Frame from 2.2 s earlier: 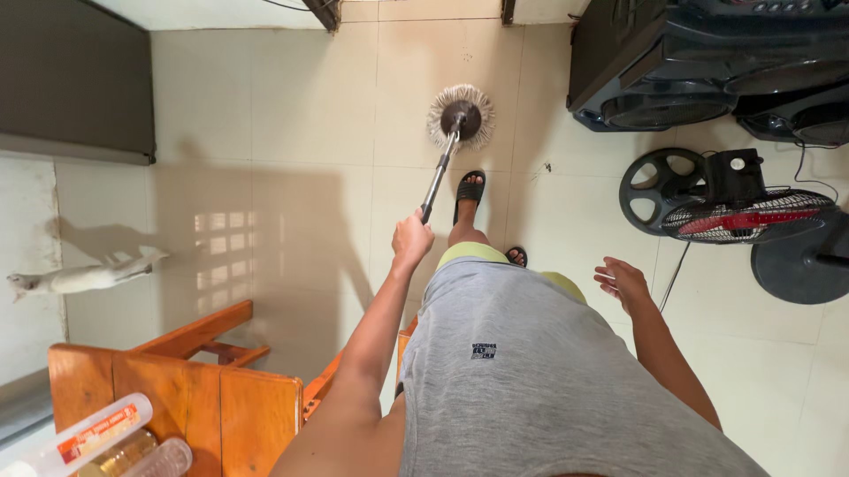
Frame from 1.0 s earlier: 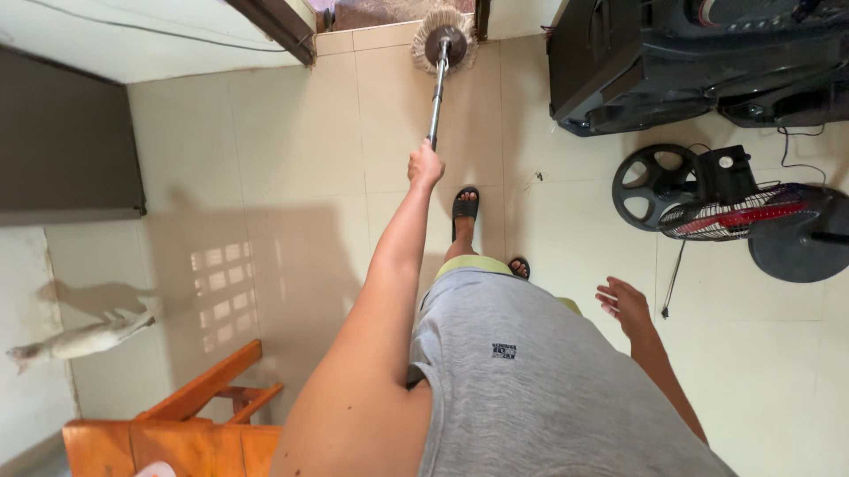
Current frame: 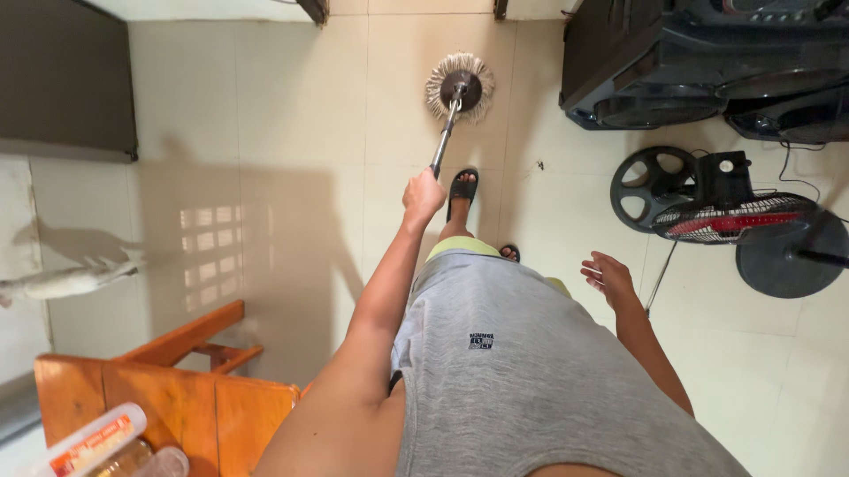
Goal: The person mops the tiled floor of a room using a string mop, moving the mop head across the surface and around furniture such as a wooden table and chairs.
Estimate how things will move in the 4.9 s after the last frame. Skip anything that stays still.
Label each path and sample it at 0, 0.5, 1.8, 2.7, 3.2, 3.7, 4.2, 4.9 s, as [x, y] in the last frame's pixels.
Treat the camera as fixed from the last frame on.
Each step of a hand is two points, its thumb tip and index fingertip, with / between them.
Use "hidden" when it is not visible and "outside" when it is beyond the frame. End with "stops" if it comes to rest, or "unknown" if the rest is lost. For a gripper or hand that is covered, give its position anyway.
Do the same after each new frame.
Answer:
string mop with metal handle: [451, 118] [472, 20] [480, 180] [428, 41] [437, 107] [465, 161] [406, 90] [393, 74]
left hand: [434, 183]/[433, 177] [461, 90]/[458, 84] [519, 257]/[513, 240] [368, 218]/[366, 212] [400, 205]/[398, 198] [438, 223]/[437, 216] [396, 228]/[394, 223] [376, 227]/[374, 221]
right hand: [594, 255]/[591, 253] [596, 269]/[592, 264] [526, 257]/[528, 236] [471, 105]/[468, 93] [510, 182]/[506, 158] [544, 222]/[539, 201] [462, 139]/[456, 127] [455, 133]/[451, 120]

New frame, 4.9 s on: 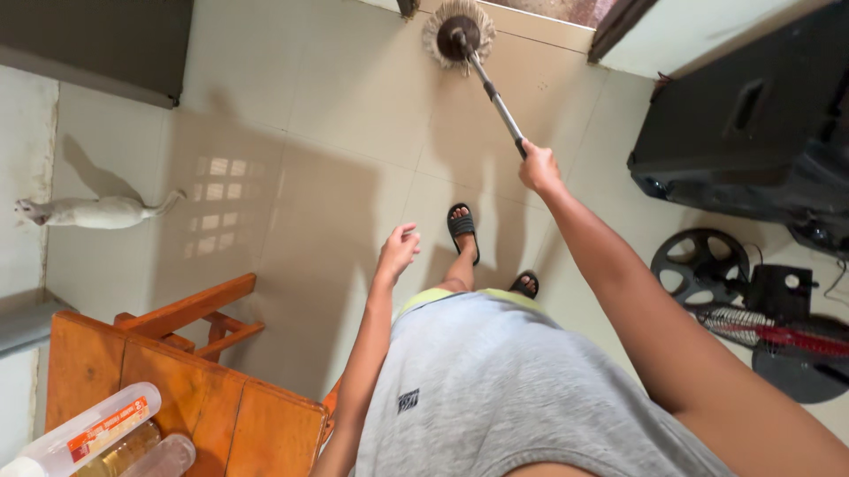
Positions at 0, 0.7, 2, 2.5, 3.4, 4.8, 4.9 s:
string mop with metal handle: [480, 73] [519, 200] outside [483, 29] [485, 29] [489, 38] [494, 41]
left hand: [417, 236]/[414, 226] [464, 249]/[461, 236] [402, 205]/[399, 198] [420, 189]/[417, 183] [409, 202]/[406, 196] [407, 214]/[403, 207] [407, 213]/[403, 207]
right hand: [525, 158]/[524, 142] [579, 295]/[576, 269] [506, 43]/[510, 46] [554, 114]/[544, 93] [560, 103]/[544, 83] [534, 131]/[538, 104] [540, 138]/[544, 111]

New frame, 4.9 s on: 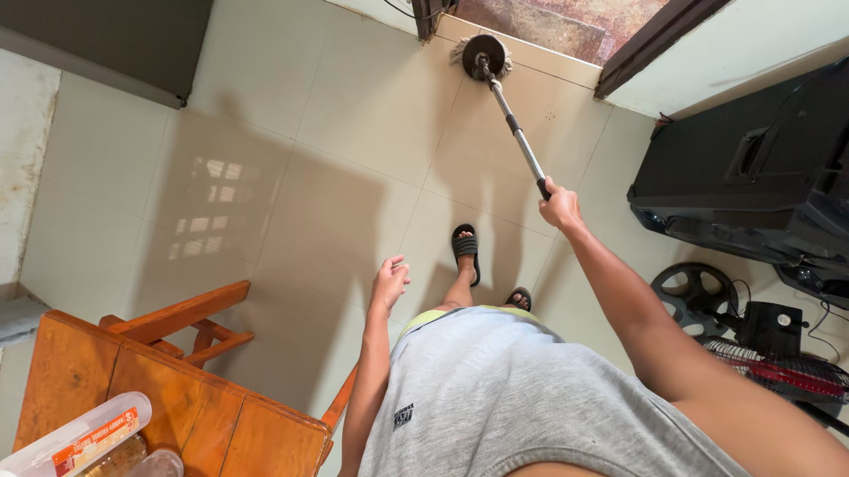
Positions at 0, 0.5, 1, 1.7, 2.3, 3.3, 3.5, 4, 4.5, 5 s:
string mop with metal handle: [504, 106] [508, 95] [507, 100] [519, 114] [551, 106] [569, 112] [560, 153] [551, 124] [535, 162] [558, 148]
left hand: [406, 266]/[402, 258] [407, 269]/[403, 259] [412, 270]/[408, 260] [413, 272]/[409, 262] [411, 277]/[407, 265] [409, 280]/[406, 268] [416, 280]/[414, 268] [415, 269]/[412, 257] [421, 261]/[419, 249] [431, 270]/[429, 256]
right hand: [541, 202]/[547, 177] [560, 182]/[555, 155] [554, 175]/[548, 156] [569, 193]/[566, 177] [575, 181]/[579, 169] [584, 189]/[586, 186] [579, 252]/[582, 233] [566, 211]/[572, 199] [557, 259]/[566, 237] [569, 240]/[580, 223]

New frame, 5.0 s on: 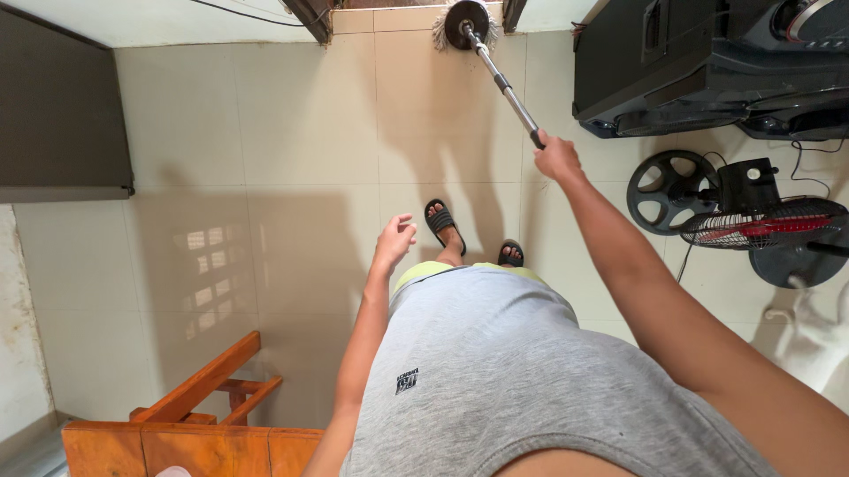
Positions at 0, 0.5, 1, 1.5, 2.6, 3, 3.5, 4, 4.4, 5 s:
string mop with metal handle: [492, 69] [510, 82] [508, 92] [513, 100] [493, 93] [490, 102] [482, 56] [495, 55] [486, 56] [482, 66]
left hand: [414, 226]/[410, 216] [433, 220]/[429, 210] [427, 218]/[424, 207] [436, 201]/[432, 190] [424, 205]/[421, 194] [422, 205]/[418, 195] [415, 212]/[411, 202] [401, 219]/[397, 210] [401, 213]/[398, 203] [396, 212]/[393, 203]
right hand: [537, 153]/[542, 133] [552, 163]/[553, 143] [546, 170]/[548, 158] [554, 180]/[558, 164] [534, 171]/[537, 152] [533, 184]/[538, 172] [520, 139]/[527, 125] [525, 138]/[533, 122] [515, 135]/[523, 122] [516, 146]/[520, 132]

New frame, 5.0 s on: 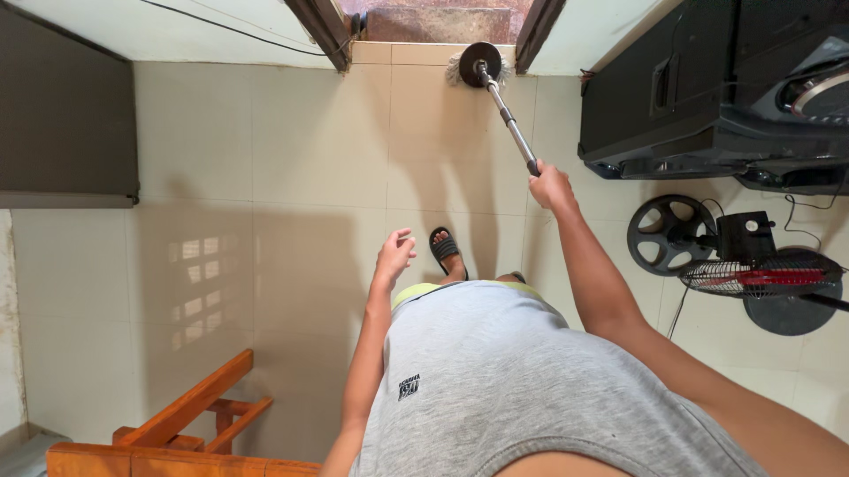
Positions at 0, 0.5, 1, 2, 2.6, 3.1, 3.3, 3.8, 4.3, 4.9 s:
string mop with metal handle: [499, 102] [506, 102] [516, 98] [488, 136] [501, 82] [524, 167] [528, 132] [505, 61] [515, 66] [515, 176]
left hand: [412, 240]/[409, 231] [414, 239]/[410, 230] [416, 239]/[412, 230] [420, 239]/[417, 228] [405, 250]/[401, 240] [427, 242]/[423, 230] [427, 242]/[422, 230] [378, 264]/[373, 256] [395, 250]/[391, 241] [427, 258]/[424, 246]
right hand: [531, 179]/[536, 165] [538, 177]/[545, 161] [547, 178]/[556, 158] [515, 219]/[514, 212] [490, 149]/[495, 147] [545, 249]/[544, 243] [546, 209]/[547, 207] [494, 135]/[498, 136] [505, 137]/[508, 138] [565, 280]/[560, 265]

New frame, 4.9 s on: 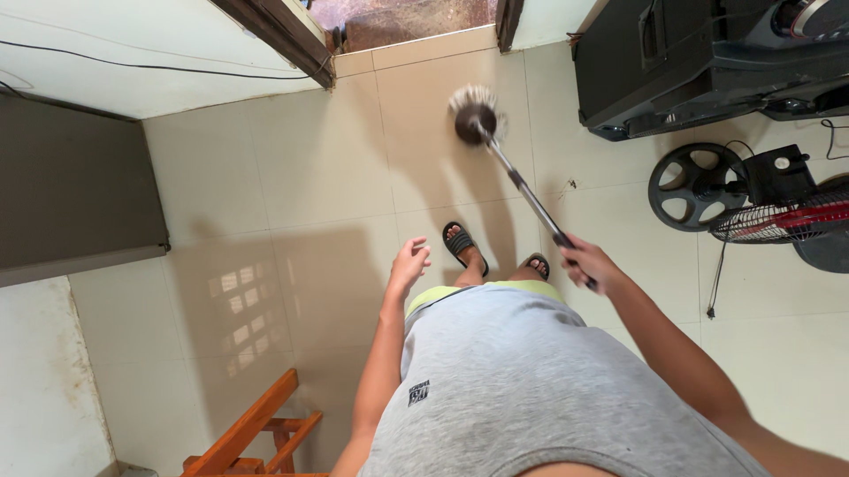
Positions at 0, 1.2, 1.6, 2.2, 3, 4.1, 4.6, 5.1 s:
string mop with metal handle: [501, 158] [468, 145] [490, 209] [431, 141] [549, 234] [593, 194] [606, 182] [602, 102]
left hand: [427, 249]/[424, 239] [426, 231]/[423, 221] [457, 248]/[455, 236] [399, 290]/[396, 280] [465, 282]/[463, 270] [515, 271]/[511, 258] [520, 265]/[515, 251] [475, 271]/[467, 260]
right hand: [565, 251]/[559, 238] [523, 215]/[521, 204] [545, 291]/[551, 267] [467, 194]/[468, 186] [601, 333]/[604, 316] [626, 297]/[627, 283] [637, 277]/[638, 265] [612, 170]/[618, 161]

